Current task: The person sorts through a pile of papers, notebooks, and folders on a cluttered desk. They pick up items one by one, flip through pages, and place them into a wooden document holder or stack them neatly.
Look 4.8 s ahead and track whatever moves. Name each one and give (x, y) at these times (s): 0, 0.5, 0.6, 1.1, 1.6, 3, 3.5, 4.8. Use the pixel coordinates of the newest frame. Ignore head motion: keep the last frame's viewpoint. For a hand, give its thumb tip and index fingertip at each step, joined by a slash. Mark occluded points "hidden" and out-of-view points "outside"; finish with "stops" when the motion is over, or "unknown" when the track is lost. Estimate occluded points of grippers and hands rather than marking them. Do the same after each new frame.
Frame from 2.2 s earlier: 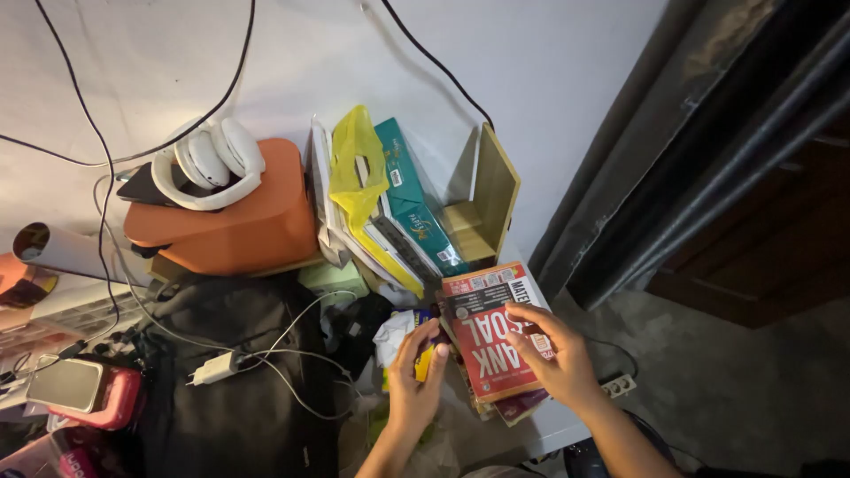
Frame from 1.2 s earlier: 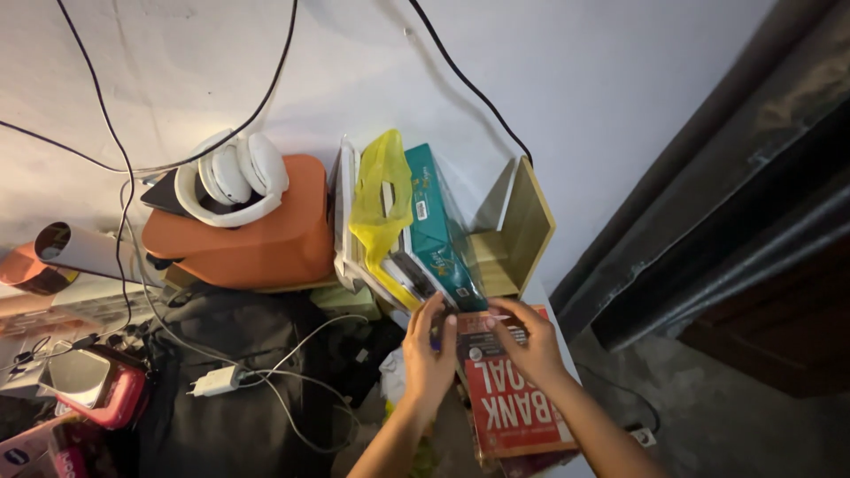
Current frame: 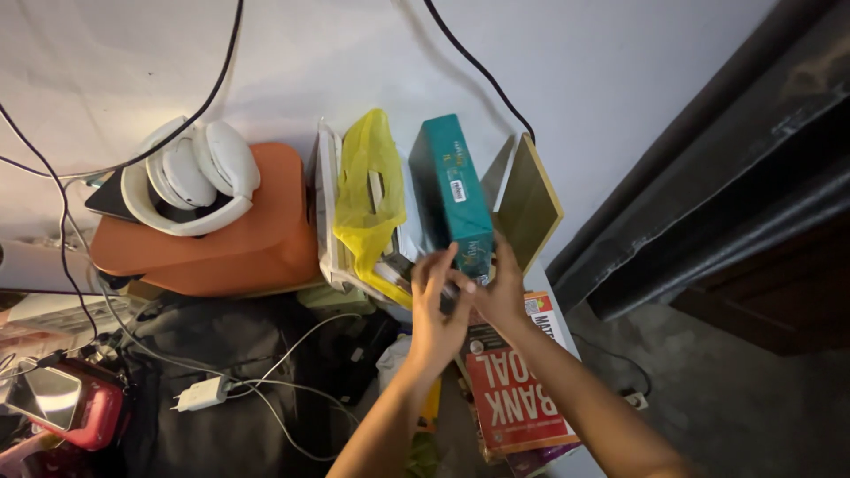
teal PaperOne paper ream: (452, 197) (454, 193) (456, 193) (451, 189) (439, 195) (533, 397) (561, 436) (544, 393)
left hand: (469, 284)/(450, 245) (483, 279)/(448, 243) (495, 275)/(447, 236) (498, 245)/(434, 208) (470, 255)/(430, 237) (459, 361)/(441, 328) (476, 370)/(438, 346) (447, 332)/(419, 288)
right hand: (451, 273)/(488, 230) (457, 267)/(478, 240) (468, 248)/(476, 236) (478, 273)/(481, 252) (483, 266)/(476, 263) (565, 414)/(560, 379) (575, 466)/(603, 448) (436, 298)/(454, 278)

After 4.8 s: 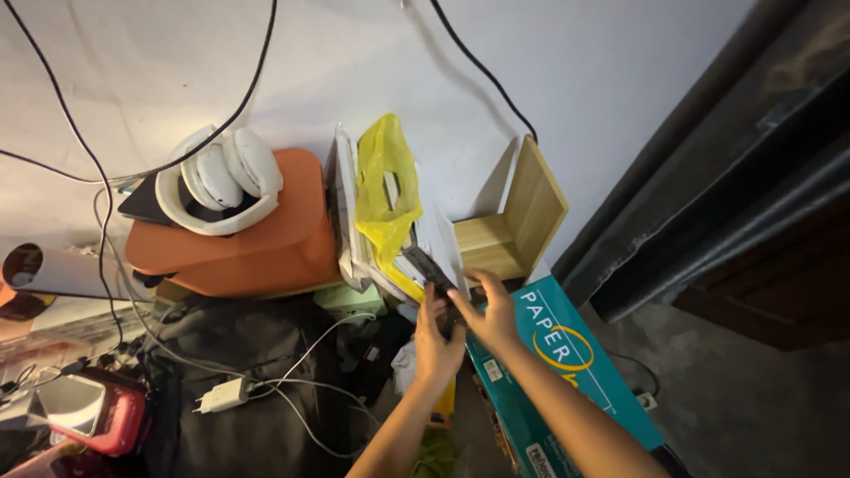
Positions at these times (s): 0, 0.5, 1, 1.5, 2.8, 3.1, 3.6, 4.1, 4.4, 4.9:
stack of white printed papers: (438, 236) (437, 226) (438, 221) (446, 209) (453, 192) (458, 193) (457, 197) (478, 220) (498, 266) (542, 394)
left hand: (458, 326)/(430, 284) (455, 302)/(428, 264) (470, 297)/(435, 264) (485, 283)/(425, 255) (494, 256)/(451, 236) (504, 260)/(459, 233) (467, 224)/(456, 231) (424, 242)/(455, 233) (402, 255)/(457, 246) (482, 355)/(491, 349)
right hand: (447, 292)/(464, 272) (438, 272)/(447, 251) (453, 272)/(457, 246) (468, 259)/(467, 259) (463, 245)/(466, 229) (481, 235)/(474, 234) (463, 243)/(473, 250) (485, 252)/(488, 242) (533, 297)/(522, 260) (566, 379)/(547, 354)

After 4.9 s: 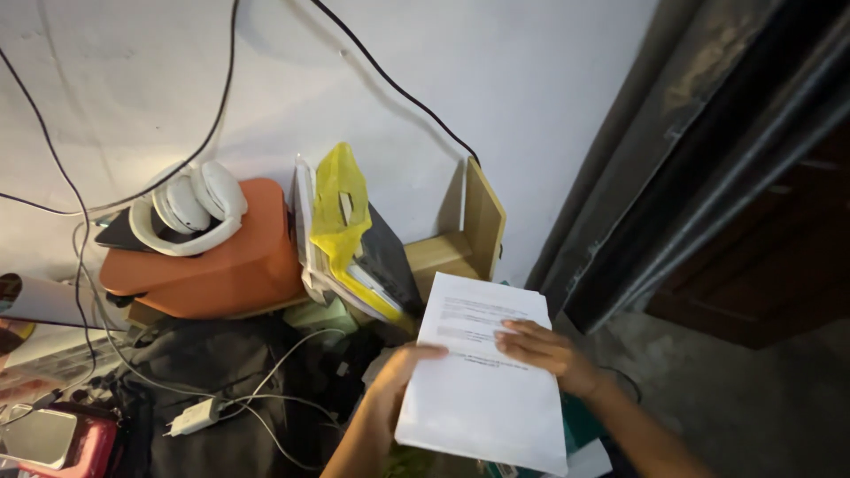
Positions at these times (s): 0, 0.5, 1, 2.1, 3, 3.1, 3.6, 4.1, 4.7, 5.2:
stack of white printed papers: (483, 372) (528, 403) (526, 404) (507, 367) stops
black hardcover notebook: (388, 263) (388, 263) (388, 263) (388, 263) (386, 250) (387, 250) (402, 225) (408, 221) (456, 213) (511, 239)
left hand: (446, 356)/(457, 352) (486, 403)/(475, 382) (493, 408)/(476, 390) (454, 369)/(438, 351) (395, 289)/(356, 261) (396, 290)/(356, 264) (419, 296)/(398, 270) (426, 295)/(416, 274) (434, 299)/(420, 280) (415, 290)/(394, 282)
right hand: (519, 368)/(500, 346) (559, 369)/(554, 345) (562, 361)/(562, 341) (516, 329)/(516, 316) (385, 281)/(392, 252) (387, 286)/(393, 250) (411, 259)/(425, 236) (417, 255)/(434, 262) (461, 258)/(472, 260) (538, 261)/(549, 262)

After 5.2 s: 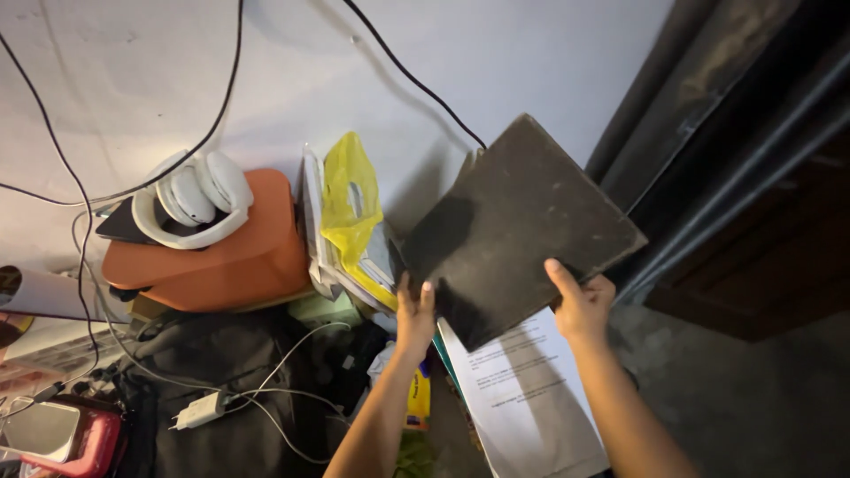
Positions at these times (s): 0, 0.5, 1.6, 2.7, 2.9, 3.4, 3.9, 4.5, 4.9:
black hardcover notebook: (518, 232) (541, 328) (521, 395) (534, 368) stops
yellow plastic bag with scribbled papers: (352, 219) (352, 219) (352, 219) (356, 215) (356, 214) (374, 207) (396, 200) (388, 210) (387, 242)
left hand: (418, 283)/(396, 274) (458, 379)/(454, 363) outside/(489, 473) (387, 316)/(346, 287) (380, 312)/(346, 279) (391, 308)/(376, 270) (406, 286)/(393, 271) (374, 255)/(391, 275) (343, 232)/(389, 235)
right hand: (547, 256)/(557, 257) (597, 305)/(594, 302) (543, 328)/(555, 345) (368, 294)/(390, 256) (354, 293)/(382, 246) (373, 273)/(401, 238) (394, 259)/(420, 241) (395, 268)/(419, 256) (427, 293)/(425, 260)

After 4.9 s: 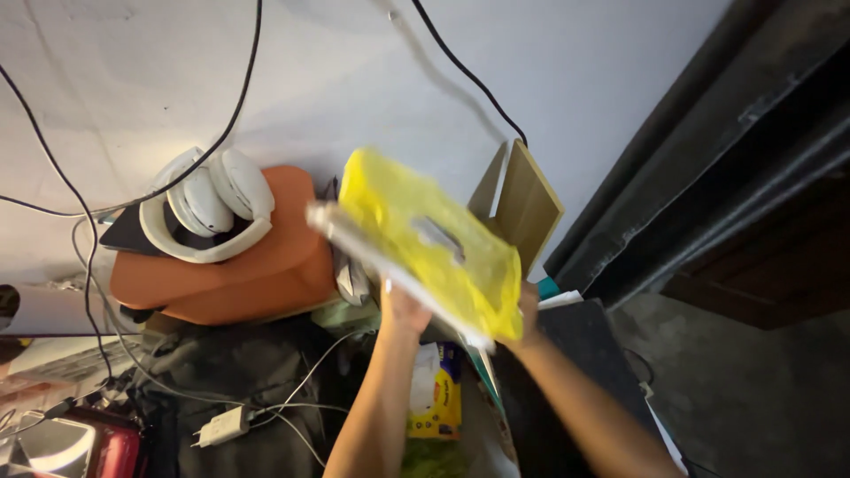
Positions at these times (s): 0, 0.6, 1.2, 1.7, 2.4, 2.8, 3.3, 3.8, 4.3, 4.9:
yellow plastic bag with scribbled papers: (422, 250) (511, 385) (568, 425) (568, 425) (582, 401) stops
green cleaning cloth: (432, 459) (432, 459) (432, 459) (432, 459) (432, 459) (432, 459) (443, 458) (428, 455) (421, 317) (383, 218)
left hand: (375, 240)/(421, 239) (420, 342)/(449, 339) (504, 408)/(496, 373) (516, 400)/(486, 381) (484, 420)/(452, 394) (424, 468)/(426, 453) outside outside/(405, 457) (362, 359)/(356, 340) (353, 277)/(352, 261)
right hand: (471, 310)/(467, 270) (570, 429)/(553, 411) outside/(621, 465) (695, 468)/(648, 451) (655, 470)/(654, 451) outside outside outside/(427, 457) (401, 341)/(430, 323) (365, 210)/(379, 206)

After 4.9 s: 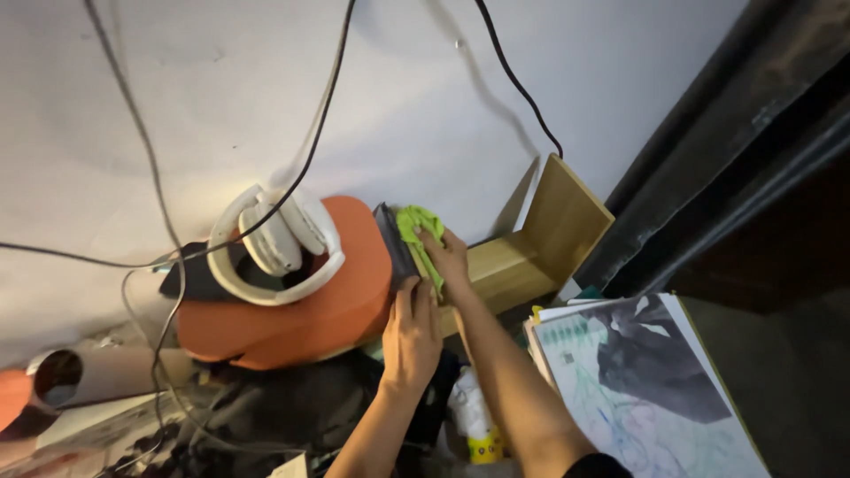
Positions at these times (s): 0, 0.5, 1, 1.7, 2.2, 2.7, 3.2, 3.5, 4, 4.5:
green cleaning cloth: (420, 236) (431, 268) (459, 252) (454, 270) (450, 255) (540, 229) (558, 199) (526, 267) (466, 286) (466, 341)
right hand: (414, 229)/(423, 224) (431, 280)/(432, 282) (470, 245)/(474, 258) (445, 283)/(462, 263) (465, 255)/(466, 255) (495, 229)/(502, 212) (540, 227)/(532, 201) (535, 268)/(518, 261) (449, 285)/(442, 279) (424, 303)/(429, 308)

